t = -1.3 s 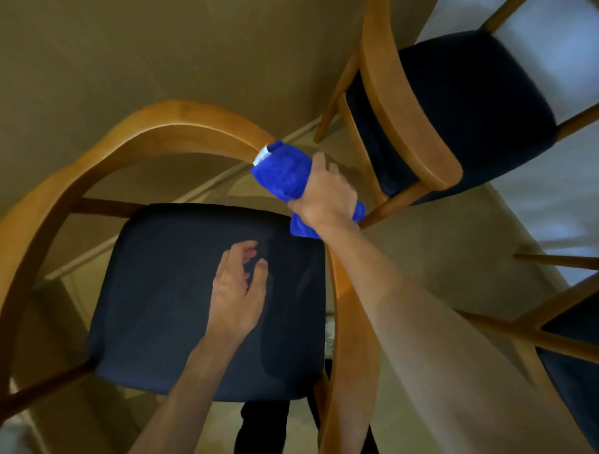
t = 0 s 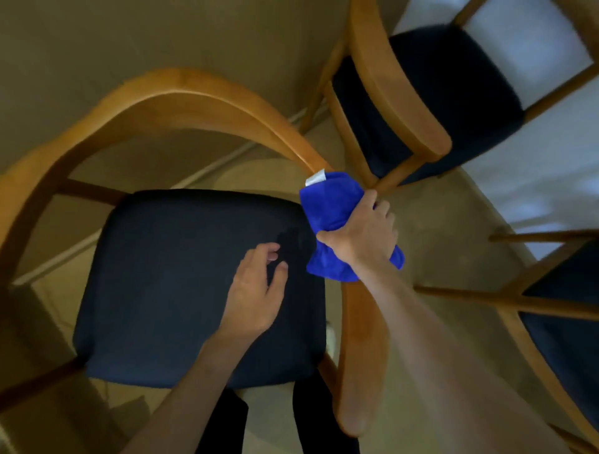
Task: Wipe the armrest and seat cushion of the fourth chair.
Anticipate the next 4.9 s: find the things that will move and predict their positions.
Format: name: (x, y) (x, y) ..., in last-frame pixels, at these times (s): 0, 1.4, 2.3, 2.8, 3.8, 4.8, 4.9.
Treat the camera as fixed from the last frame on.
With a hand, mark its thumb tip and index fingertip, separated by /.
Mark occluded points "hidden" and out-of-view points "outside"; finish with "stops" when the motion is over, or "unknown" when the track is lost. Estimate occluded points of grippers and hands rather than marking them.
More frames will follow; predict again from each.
blue cleaning cloth: (344, 225) (201, 100) (90, 140) outside outside outside outside
left hand: (282, 263)/(279, 246) (191, 177)/(177, 150) (28, 196)/(9, 172) outside outside outside outside
right hand: (315, 231)/(367, 195) (201, 125)/(202, 67) (100, 148)/(62, 135) (9, 282)/outside outside outside outside

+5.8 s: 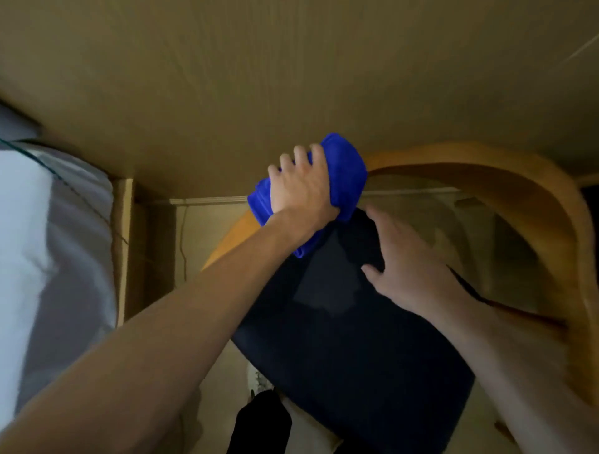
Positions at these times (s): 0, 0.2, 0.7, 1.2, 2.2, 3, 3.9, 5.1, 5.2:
blue cleaning cloth: (314, 189) (315, 189) (218, 291) (389, 166) (195, 349) (245, 250) (542, 201) (525, 188) (519, 187)
left hand: (337, 213)/(310, 152) (335, 211)/(310, 152) (257, 300)/(198, 250) (398, 194)/(402, 140) (220, 356)/(163, 335) (283, 260)/(239, 207) (526, 235)/(582, 204) (484, 198)/(521, 125) (463, 182)/(489, 108)
right hand: (356, 266)/(367, 199) (354, 238)/(365, 175) (351, 214)/(331, 156) (445, 213)/(464, 153) (252, 307)/(232, 253) (332, 236)/(335, 189) (572, 280)/outside (507, 217)/(568, 149) (502, 211)/(543, 144)

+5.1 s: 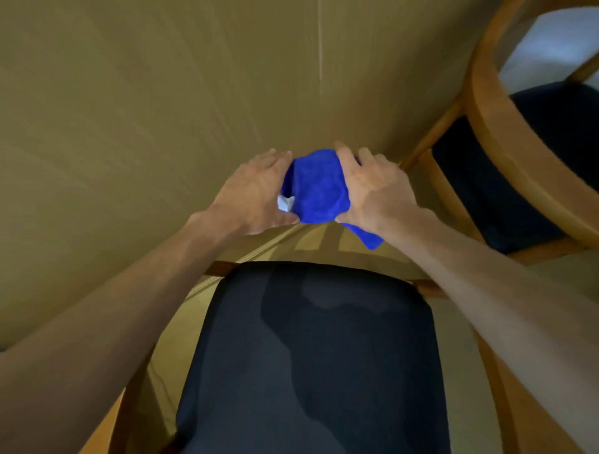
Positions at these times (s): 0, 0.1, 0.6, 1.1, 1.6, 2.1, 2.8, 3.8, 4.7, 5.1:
blue cleaning cloth: (329, 192) (325, 193) (299, 194) (432, 254) outside outside outside (332, 392) (337, 342) (333, 312)
left hand: (299, 219)/(289, 149) (275, 216)/(256, 151) (267, 228)/(256, 165) (373, 253)/(388, 184) outside/(564, 404) outside outside (326, 365)/(324, 334) (306, 370)/(316, 353) (311, 306)/(308, 289)
right hand: (333, 222)/(337, 146) (325, 219)/(319, 152) (296, 216)/(287, 161) (423, 277)/(457, 237) outside outside outside (355, 397)/(344, 366) (353, 399)/(344, 340) (352, 311)/(353, 281)

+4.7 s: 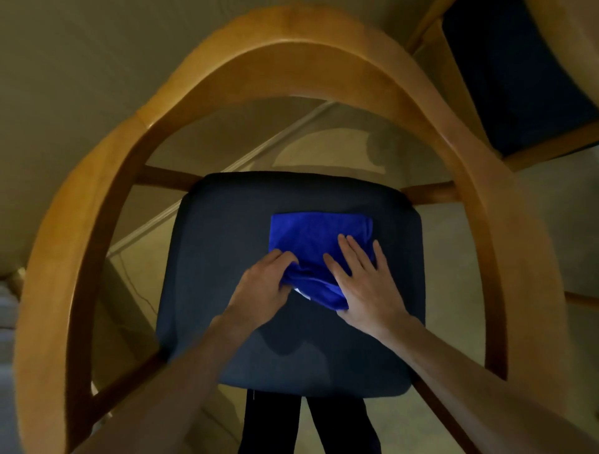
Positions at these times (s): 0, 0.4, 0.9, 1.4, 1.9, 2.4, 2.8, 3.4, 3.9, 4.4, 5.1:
blue cleaning cloth: (320, 255) (315, 224) (321, 216) (311, 272) (317, 168) (298, 270) (257, 190) (241, 166) (231, 275) (201, 262) (192, 289)
left hand: (287, 283)/(297, 266) (290, 218)/(287, 200) (302, 228)/(306, 204) (288, 288)/(295, 270) (286, 174)/(309, 158) (277, 275)/(285, 267) (237, 201)/(248, 177) (210, 179)/(223, 151) (220, 297)/(214, 268) (194, 297)/(185, 265) (185, 315)/(178, 288)
right hand: (336, 307)/(327, 252) (336, 221)/(338, 189) (332, 233)/(333, 207) (334, 292)/(321, 260) (336, 183)/(325, 156) (320, 276)/(298, 251) (283, 213)/(268, 180) (265, 176)/(246, 151) (249, 269)/(216, 254) (225, 262)/(197, 235) (219, 293)/(194, 272)

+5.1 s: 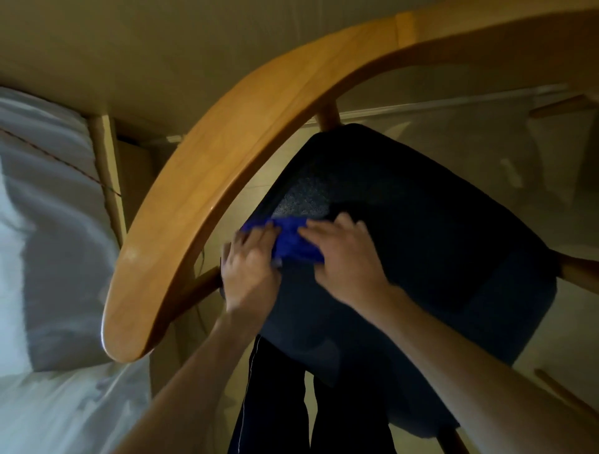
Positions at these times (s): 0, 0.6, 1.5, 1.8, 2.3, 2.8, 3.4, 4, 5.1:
blue cleaning cloth: (288, 240) (357, 206) (440, 331) (512, 301) (470, 335) (521, 308) (531, 325) (553, 328) (389, 406)
left hand: (271, 261)/(274, 230) (334, 218)/(355, 186) (402, 332)/(436, 322) (471, 294)/(511, 279) (425, 325)/(459, 323) (498, 297)/(523, 292) (498, 310)/(530, 305) (535, 310)/(569, 310) (378, 385)/(409, 394)
right hand: (313, 258)/(299, 223) (384, 239)/(377, 192) (444, 363)/(464, 323) (520, 333)/(547, 296) (475, 364)/(499, 326) (507, 346)/(532, 317) (519, 366)/(549, 340) (533, 365)/(562, 342) (367, 449)/(407, 423)

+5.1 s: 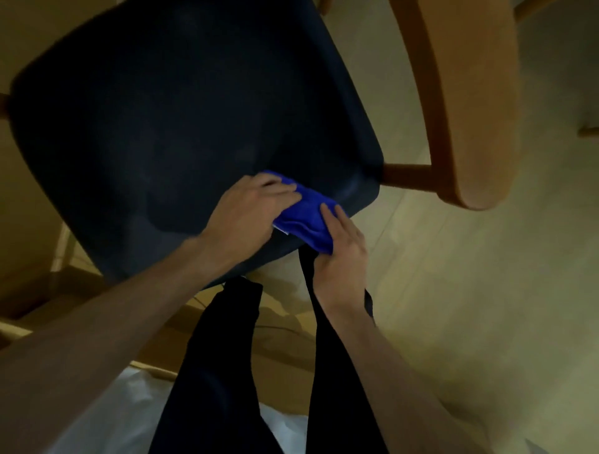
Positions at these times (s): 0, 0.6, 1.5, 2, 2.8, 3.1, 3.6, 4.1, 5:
blue cleaning cloth: (301, 212) (282, 197) (128, 251) (274, 92) (86, 119) (144, 239) (37, 216) (88, 263) (115, 304)
left hand: (270, 211)/(300, 187) (248, 195)/(276, 174) (96, 260)/(125, 237) (245, 96)/(258, 87) (57, 153)/(55, 113) (148, 269)/(120, 244) (62, 248)/(30, 233) (106, 297)/(65, 283) (146, 320)/(124, 314)
right hand: (329, 253)/(329, 204) (286, 250)/(297, 199) (147, 291)/(140, 249) (303, 125)/(298, 80) (142, 112)/(90, 83) (178, 223)/(144, 219) (37, 193)/(11, 201) (98, 224)/(66, 248) (94, 285)/(94, 312)

